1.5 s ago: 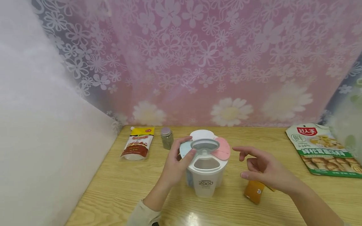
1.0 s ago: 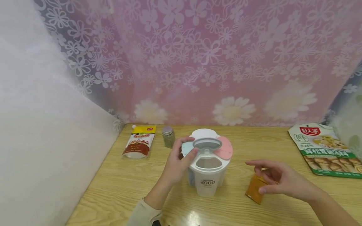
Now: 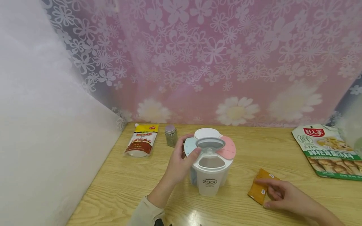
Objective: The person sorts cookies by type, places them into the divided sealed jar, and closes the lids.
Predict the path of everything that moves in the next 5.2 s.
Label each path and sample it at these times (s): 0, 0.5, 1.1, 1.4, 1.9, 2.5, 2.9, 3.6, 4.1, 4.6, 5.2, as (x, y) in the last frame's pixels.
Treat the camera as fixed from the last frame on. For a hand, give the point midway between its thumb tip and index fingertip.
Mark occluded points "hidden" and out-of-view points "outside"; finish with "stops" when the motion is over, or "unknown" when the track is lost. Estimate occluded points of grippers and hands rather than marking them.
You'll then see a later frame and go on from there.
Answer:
orange cookie packet: (259, 191) (255, 192) (255, 187) (255, 187) (255, 177) (245, 167) (239, 158) (220, 149) (210, 156) (211, 159) hidden
right hand: (263, 190) (259, 191) (260, 189) (259, 188) (260, 179) (253, 171) (245, 162) (224, 158) (222, 162) (224, 165) (232, 163)

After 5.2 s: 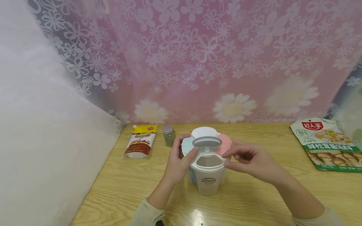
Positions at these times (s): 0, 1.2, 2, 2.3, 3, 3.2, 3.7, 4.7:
orange cookie packet: (266, 174) (266, 174) (266, 174) (268, 175) (268, 174) (268, 174) (267, 177) (258, 157)
right hand: (229, 162) (263, 164) (275, 169) (276, 172) (276, 177) (276, 176) (276, 171) (274, 156)

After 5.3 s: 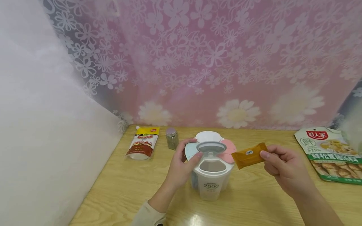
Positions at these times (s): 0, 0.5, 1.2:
orange cookie packet: (250, 156) (226, 157) hidden
right hand: (266, 155) (242, 156) (232, 150)

